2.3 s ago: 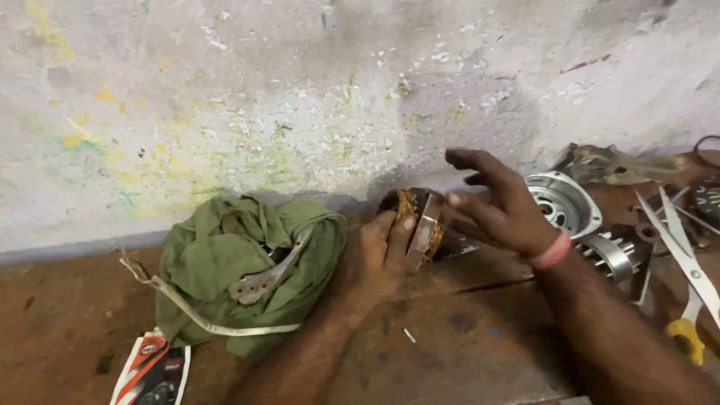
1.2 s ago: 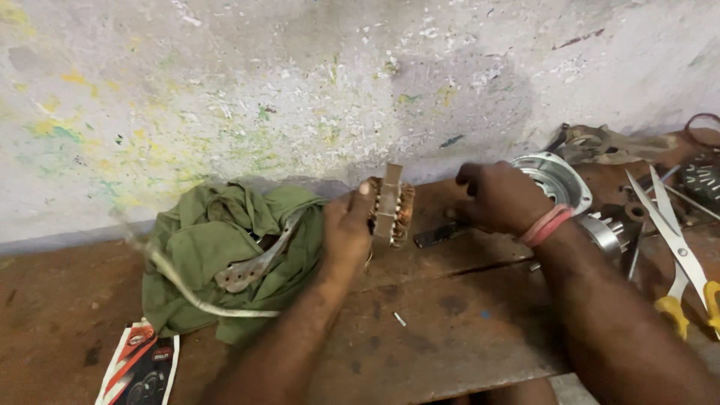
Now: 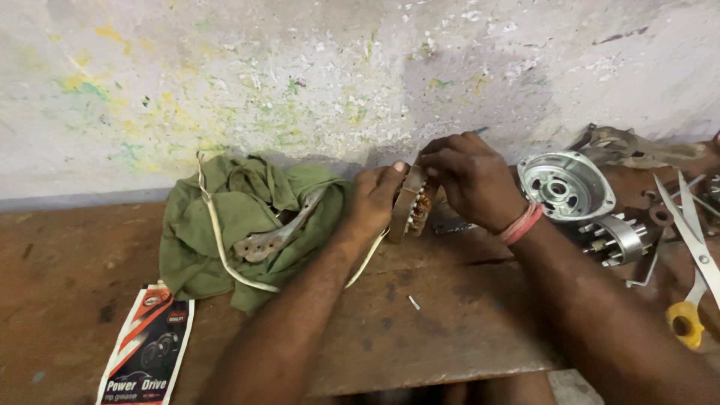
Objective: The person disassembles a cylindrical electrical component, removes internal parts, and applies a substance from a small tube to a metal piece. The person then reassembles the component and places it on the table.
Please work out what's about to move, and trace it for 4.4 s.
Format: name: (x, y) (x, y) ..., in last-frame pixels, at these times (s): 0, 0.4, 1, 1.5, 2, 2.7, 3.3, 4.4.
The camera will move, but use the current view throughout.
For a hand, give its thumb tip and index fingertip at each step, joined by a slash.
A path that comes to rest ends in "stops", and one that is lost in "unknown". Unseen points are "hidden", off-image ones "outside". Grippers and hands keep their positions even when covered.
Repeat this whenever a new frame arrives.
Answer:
copper-wound motor stator with white lead: (409, 205) (409, 204) (401, 204) (400, 205) (402, 206) (401, 207) (396, 206) (426, 197)
folded brown sandpaper strip: (421, 163) (421, 163) (416, 163) (417, 165) (420, 169) (417, 168) (419, 161) (473, 146)
left hand: (399, 166)/(408, 185) (398, 166)/(407, 185) (397, 162)/(406, 183) (391, 163)/(408, 172) (391, 162)/(410, 171) (394, 161)/(411, 172) (392, 164)/(410, 172) (415, 179)/(428, 187)
right hand: (433, 173)/(422, 166) (425, 185)/(420, 181) (415, 219)/(397, 205) (407, 227)/(397, 205) (406, 223)/(394, 203) (410, 210)/(402, 202) (407, 208)/(396, 197) (482, 145)/(473, 135)

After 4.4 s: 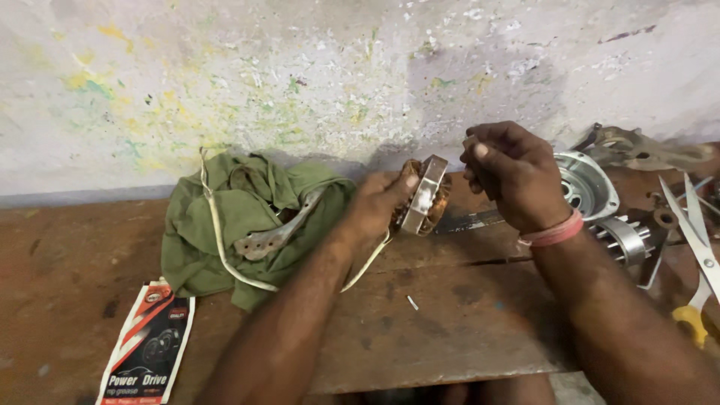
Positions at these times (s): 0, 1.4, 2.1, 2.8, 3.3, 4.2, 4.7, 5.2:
copper-wound motor stator with white lead: (423, 197) (445, 196) (434, 215) (410, 214) stops
folded brown sandpaper strip: (470, 146) (481, 152) (441, 174) (430, 180) (430, 179) (427, 182) (431, 175) (433, 176)
left hand: (413, 178)/(426, 187) (437, 220)/(431, 208) (438, 261)/(427, 220) (423, 252)/(418, 220) stops
right hand: (479, 145)/(470, 135) (478, 148)/(482, 149) (446, 190)/(436, 180) (431, 226)/(406, 200) (437, 193)/(437, 198) (449, 225)/(419, 213) (435, 202)/(418, 184) (443, 202)/(428, 188)

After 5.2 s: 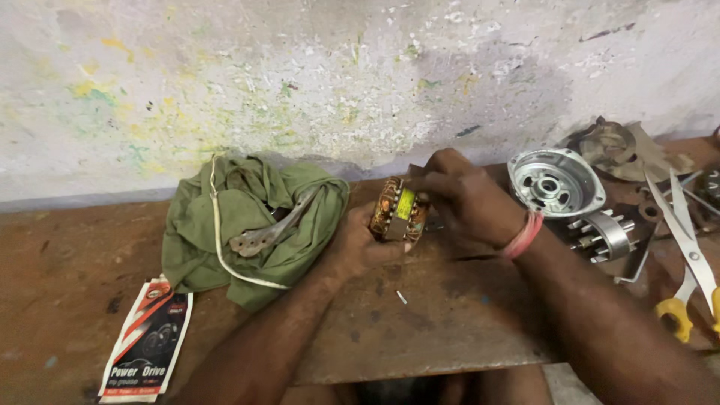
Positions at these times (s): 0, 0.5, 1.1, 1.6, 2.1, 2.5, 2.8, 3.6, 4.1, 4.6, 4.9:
copper-wound motor stator with white lead: (398, 210) (419, 213) (386, 188) (372, 185) (363, 174) (353, 189) stops
folded brown sandpaper strip: (417, 173) (449, 170) (444, 185) (441, 196) (441, 196) (441, 196) (441, 196) (441, 196) (435, 199) (428, 203) (450, 194)
rusty round metal hub: (656, 207) (656, 207) (656, 207) (656, 207) (670, 188) (680, 175) (611, 147) (394, 202) (411, 206) (393, 196) (393, 198)
yellow-handled scissors: (691, 254) (691, 254) (691, 254) (691, 254) (694, 277) outside (695, 316) (707, 296) stops
left hand: (410, 248)/(407, 217) (423, 252)/(418, 220) (411, 219)/(395, 201) (410, 200)/(383, 186) (406, 183)/(393, 171) (387, 178)/(376, 166) (414, 198)/(398, 165) (419, 219)/(386, 169) (424, 226)/(399, 180) (401, 210)/(400, 180) (402, 207)/(400, 181)
right hand: (430, 198)/(414, 185) (461, 153)/(449, 145) (449, 175)/(441, 158) (449, 166)/(454, 149) (634, 213)/(626, 199) (670, 188)/(658, 175) (617, 163)/(613, 166) (447, 219)/(443, 199) (440, 194)/(444, 180) (448, 197)/(454, 192) (451, 199)/(459, 198)

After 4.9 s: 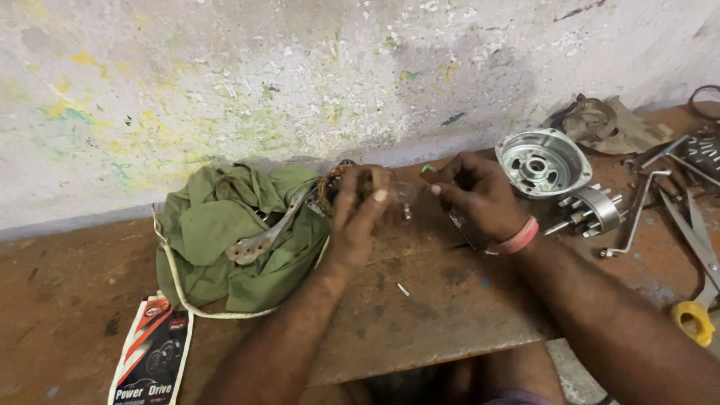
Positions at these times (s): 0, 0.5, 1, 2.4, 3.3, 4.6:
folded brown sandpaper strip: (433, 180) hidden hidden (460, 172) stops
dark hacksaw blade piece: (465, 230) (435, 200) (427, 195) (462, 183) (513, 204) (513, 204)
rusty round metal hub: (377, 191) (397, 226) (404, 230) (409, 220) (370, 183) (373, 140)
silver finned rotor with shaft: (595, 211) (595, 211) (595, 211) (595, 211) (578, 201) (444, 186)
left hand: (388, 198)/(382, 172) (420, 240)/(401, 195) (420, 255)/(397, 201) (422, 232)/(395, 186) (363, 182)/(360, 170) (357, 134)/(333, 106)
right hand: (435, 185)/(443, 183) (439, 197)/(451, 187) (437, 198)/(432, 189) (437, 188)/(443, 189) (572, 236)/(594, 182) (427, 203)/(429, 167)

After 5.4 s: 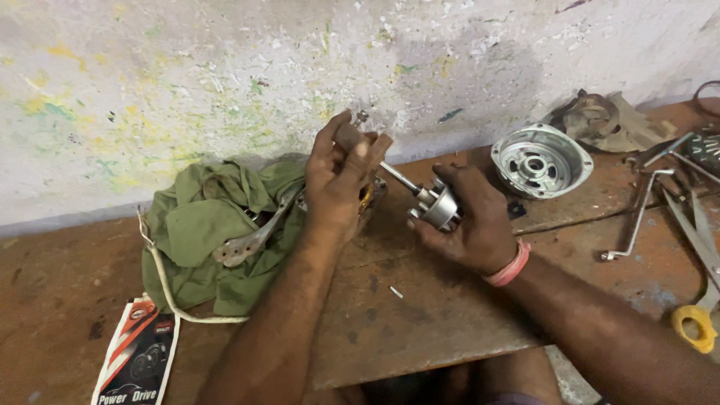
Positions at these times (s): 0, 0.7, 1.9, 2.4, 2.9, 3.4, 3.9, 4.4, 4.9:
rusty round metal hub: (361, 144) (375, 153) (370, 159) (364, 156) (372, 165) (373, 166) (372, 163) (291, 137) (401, 190)
silver finned rotor with shaft: (436, 206) (438, 211) (440, 200) (427, 210) (432, 214) (421, 227) (422, 218) (442, 221) (519, 223)
left hand: (368, 146)/(351, 113) (391, 163)/(373, 126) (384, 162)/(362, 133) (386, 162)/(360, 131) (396, 171)/(366, 139) (407, 183)/(369, 139) (404, 168)/(359, 137) (289, 124)/(266, 112) (416, 222)/(406, 161)
right hand: (414, 220)/(439, 170) (450, 190)/(425, 201) (427, 223)/(428, 188) (458, 202)/(408, 188) (415, 238)/(410, 201) (441, 231)/(405, 196) (410, 235)/(416, 197) (441, 235)/(419, 214) (509, 238)/(497, 200)

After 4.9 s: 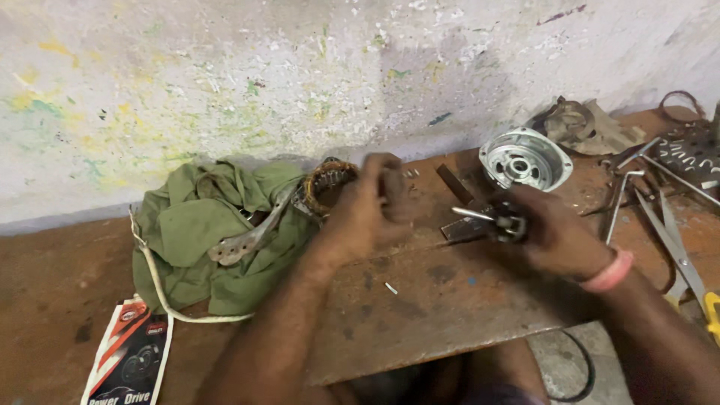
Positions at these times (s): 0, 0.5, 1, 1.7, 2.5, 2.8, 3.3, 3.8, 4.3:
dark hacksaw blade piece: (466, 228) (466, 228) (453, 229) (455, 217) (435, 207) (422, 199) (425, 200) (459, 177) (448, 171)
rusty round metal hub: (393, 191) (403, 212) (405, 215) (407, 212) (414, 217) (409, 216) (405, 225) stops
silver finned rotor with shaft: (505, 222) (568, 215) (589, 202) stops
left hand: (408, 223)/(397, 164) (407, 244)/(415, 190) (419, 246)/(415, 193) (424, 242)/(404, 187) (413, 250)/(402, 184) (412, 244)/(397, 199) (417, 250)/(389, 202) (420, 247)/(395, 207) (420, 246)/(395, 205)
right hand: (496, 237)/(484, 201) (560, 233)/(556, 195) (464, 249)/(444, 225) (462, 157)/(432, 144) (437, 222)/(429, 190) (436, 219)/(434, 200) (441, 208)/(435, 191) (472, 176)/(444, 160) (436, 193)/(437, 189)

